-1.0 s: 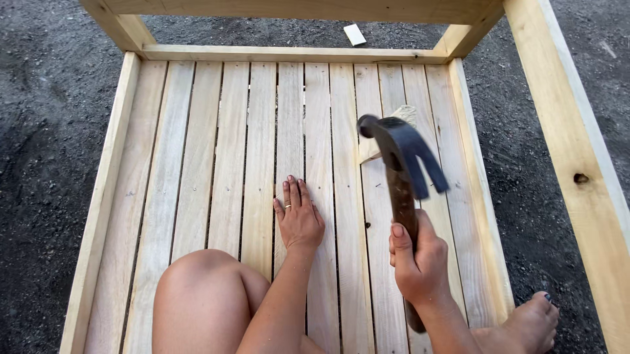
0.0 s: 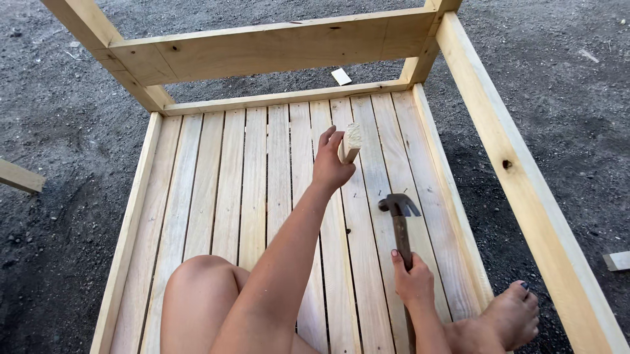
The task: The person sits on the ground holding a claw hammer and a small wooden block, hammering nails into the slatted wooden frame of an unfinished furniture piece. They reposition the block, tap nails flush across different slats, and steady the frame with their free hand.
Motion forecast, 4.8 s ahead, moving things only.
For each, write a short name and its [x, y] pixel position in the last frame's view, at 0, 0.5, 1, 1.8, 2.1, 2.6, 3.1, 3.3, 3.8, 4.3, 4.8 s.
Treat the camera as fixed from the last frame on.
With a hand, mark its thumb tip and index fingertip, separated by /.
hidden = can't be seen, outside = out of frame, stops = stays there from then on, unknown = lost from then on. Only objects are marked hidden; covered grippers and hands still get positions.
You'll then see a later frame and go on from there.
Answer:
claw hammer with wooden handle: [403, 241] [396, 211] [414, 200] [434, 254] [424, 251] [425, 248] [422, 246] [423, 246] [423, 246] [515, 188] [476, 184]
small wooden block: [350, 144] [343, 158] [348, 150] [340, 163] [340, 163] [348, 157] [338, 154] [333, 123] [344, 159] [356, 160] [356, 160]
left hand: [350, 162]/[347, 132] [352, 173]/[343, 153] [345, 150]/[346, 145] [319, 219]/[304, 194] [317, 219]/[304, 196] [361, 163]/[351, 150] [349, 163]/[344, 146] [345, 138]/[337, 124] [358, 182]/[334, 147] [330, 228]/[320, 204] [332, 229]/[322, 204]
right hand: [394, 251]/[399, 267] [391, 224]/[391, 236] [406, 217]/[399, 232] [431, 255]/[420, 269] [412, 255]/[417, 267] [413, 250]/[419, 260] [411, 247]/[417, 256] [411, 248]/[416, 257] [411, 247]/[414, 259] [460, 233]/[461, 224] [451, 211]/[449, 211]

